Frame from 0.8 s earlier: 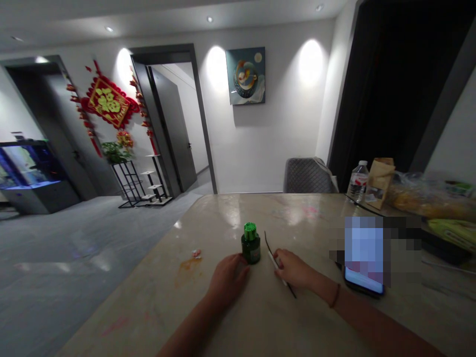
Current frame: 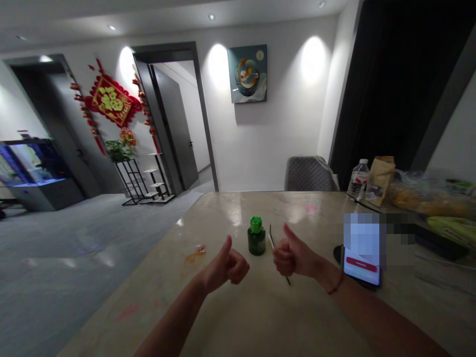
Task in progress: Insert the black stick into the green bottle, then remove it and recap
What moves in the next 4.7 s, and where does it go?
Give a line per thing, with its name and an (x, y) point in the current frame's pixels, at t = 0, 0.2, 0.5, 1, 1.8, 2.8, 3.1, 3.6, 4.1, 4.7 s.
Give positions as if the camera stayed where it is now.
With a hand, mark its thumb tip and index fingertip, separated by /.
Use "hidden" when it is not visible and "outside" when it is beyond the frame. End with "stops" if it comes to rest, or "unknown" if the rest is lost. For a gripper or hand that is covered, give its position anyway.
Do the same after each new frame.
dark green glass bottle: (257, 242) (257, 242) (257, 242) (257, 242) (256, 242) (260, 221) (258, 221) (256, 221) (254, 222) (257, 225)
shiny green bottle cap: (256, 224) (256, 224) (256, 224) (256, 224) (256, 223) (265, 207) (264, 206) (261, 208) (263, 207) (265, 210)
left hand: (233, 235)/(228, 274) (232, 230)/(232, 269) (237, 238)/(235, 279) (247, 271)/(241, 284) (246, 273)/(242, 287) unknown
right hand: (282, 227)/(290, 256) (291, 218)/(297, 248) (287, 230)/(296, 259) (264, 232)/(268, 231) (250, 234)/(254, 227) (252, 217)/(257, 214) (250, 218)/(257, 215) (257, 209)/(260, 212) (254, 211)/(260, 210) (259, 213)/(261, 203)

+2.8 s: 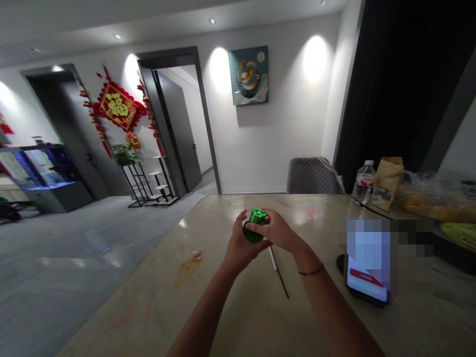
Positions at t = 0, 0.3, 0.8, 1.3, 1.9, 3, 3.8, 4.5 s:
right hand: (247, 226)/(253, 221) (245, 227)/(253, 222) (252, 217)/(256, 219) (248, 220)/(256, 217) (253, 221)/(257, 210) (258, 225)/(257, 212) (255, 222)/(258, 211) (260, 218)/(260, 207)

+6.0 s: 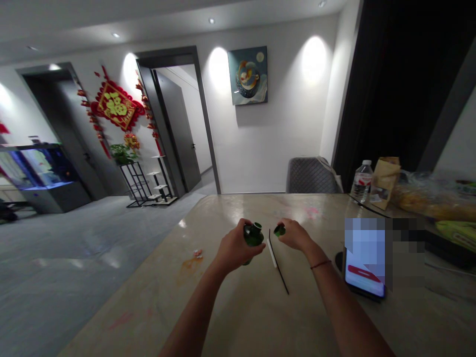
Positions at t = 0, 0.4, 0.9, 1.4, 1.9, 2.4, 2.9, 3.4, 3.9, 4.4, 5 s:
dark green glass bottle: (253, 235) (253, 235) (253, 235) (242, 222) (247, 227) (253, 240) (253, 246) stops
shiny green bottle cap: hidden (286, 240) (295, 247) stops
short white stick: (272, 254) (272, 254) (272, 254) (272, 254) (272, 254) (272, 254) (272, 254) (270, 247) (268, 241) (272, 215) (260, 229)
left hand: (264, 245)/(253, 227) (264, 246)/(253, 227) (264, 244)/(252, 227) (256, 226)/(239, 213) (253, 232)/(242, 216) (257, 250)/(249, 233) (258, 250)/(251, 231) (257, 245)/(250, 232) stops

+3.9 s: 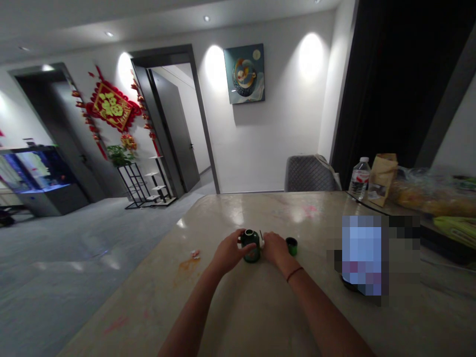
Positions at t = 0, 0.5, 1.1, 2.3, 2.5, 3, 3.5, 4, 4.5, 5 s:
thin black stick: (262, 235) (262, 235) hidden hidden hidden (268, 245) (272, 202) (257, 211) (256, 214) (256, 215)
short white stick: (262, 242) (261, 216) (252, 231) hidden hidden hidden hidden hidden hidden hidden
left hand: (254, 245)/(248, 232) (253, 246)/(247, 232) (253, 246)/(249, 232) (254, 246)/(248, 233) (254, 246)/(248, 232) (253, 246)/(247, 232) (253, 246)/(247, 232) (254, 247)/(247, 232) (246, 253)/(247, 232) (242, 257)/(247, 246)
right hand: (265, 243)/(264, 240) (272, 205)/(272, 201) (250, 228)/(248, 228) (266, 248)/(264, 247) (262, 249)/(264, 248) (262, 233)/(257, 227) (269, 203)/(273, 194) (253, 219)/(255, 211) (252, 242)/(256, 225) (253, 266)/(252, 249)

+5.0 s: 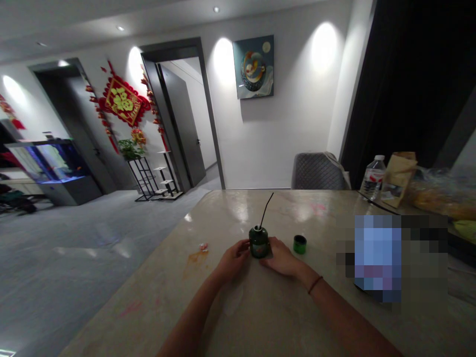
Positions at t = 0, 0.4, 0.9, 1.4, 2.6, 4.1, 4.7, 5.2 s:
dark green glass bottle: (259, 243) (258, 240) (257, 226) stops
shiny green bottle cap: (300, 244) (300, 244) (300, 244) (300, 244) (300, 244) (300, 244) (278, 225) (256, 209)
thin black stick: (265, 210) (266, 208) (263, 198) (263, 196) (261, 198) hidden (283, 261) (283, 261)
left hand: (251, 251)/(255, 241) (251, 259)/(250, 245) (251, 259)/(249, 246) (243, 251)/(239, 231) (244, 250)/(240, 262) stops
right hand: (262, 261)/(260, 244) (261, 253)/(264, 241) (258, 237)/(264, 227) (269, 243)/(267, 217) (254, 210)/(256, 214) unknown

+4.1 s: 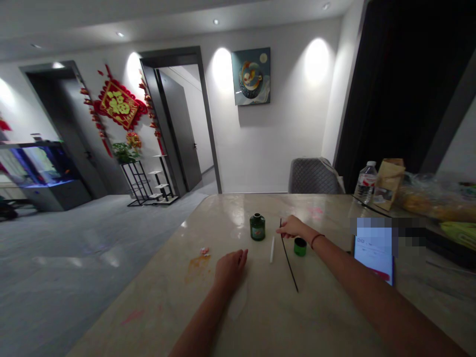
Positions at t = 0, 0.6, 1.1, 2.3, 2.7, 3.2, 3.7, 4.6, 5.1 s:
dark green glass bottle: (257, 228) (257, 228) (257, 228) (255, 249) (255, 250) (255, 249) (254, 243) (253, 233) (254, 233)
shiny green bottle cap: (300, 246) (280, 228) (258, 212) (253, 230) (254, 231) (254, 230) (253, 226) (253, 218) (253, 217)
left hand: (246, 251)/(243, 264) (245, 251)/(243, 265) (246, 252)/(244, 265) (259, 261)/(250, 244) stops

